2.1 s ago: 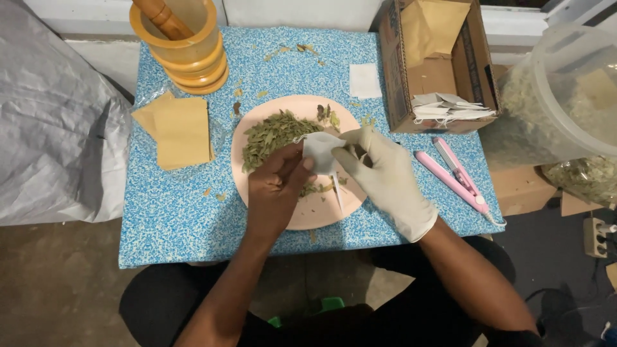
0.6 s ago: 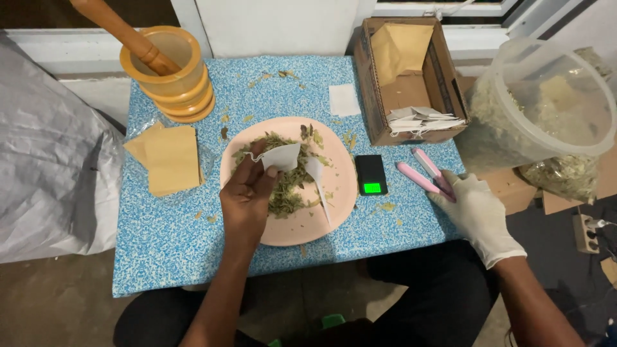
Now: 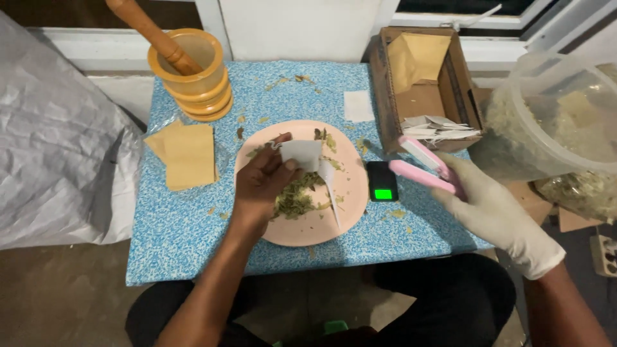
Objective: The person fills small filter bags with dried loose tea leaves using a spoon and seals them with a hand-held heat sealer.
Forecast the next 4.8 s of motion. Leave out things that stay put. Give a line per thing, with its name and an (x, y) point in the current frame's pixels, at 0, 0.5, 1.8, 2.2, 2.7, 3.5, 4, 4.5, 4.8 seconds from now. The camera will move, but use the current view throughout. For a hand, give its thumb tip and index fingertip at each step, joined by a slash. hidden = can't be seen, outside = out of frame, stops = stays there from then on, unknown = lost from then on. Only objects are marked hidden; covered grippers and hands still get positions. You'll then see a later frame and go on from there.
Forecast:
filled white tea filter bag: (302, 154) (308, 149) (312, 165) (312, 166) (313, 167) (309, 164) stops
pink hand-held heat sealer: (428, 171) (343, 147) (328, 149) (327, 151) (327, 153) (324, 152) (325, 146) (327, 142) (329, 141)
left hand: (292, 164)/(287, 136) (303, 160)/(299, 132) (308, 164)/(303, 141) (313, 167)/(305, 139) (305, 165)/(301, 144) (302, 164)/(298, 144) (301, 163)/(296, 150) stops
right hand: (435, 189)/(426, 153) (351, 165)/(347, 145) (335, 162)/(334, 140) (336, 164)/(333, 142) (329, 166)/(329, 144) (329, 164)/(327, 142) (327, 162)/(329, 138) (328, 158)/(328, 140) (331, 158)/(332, 147)

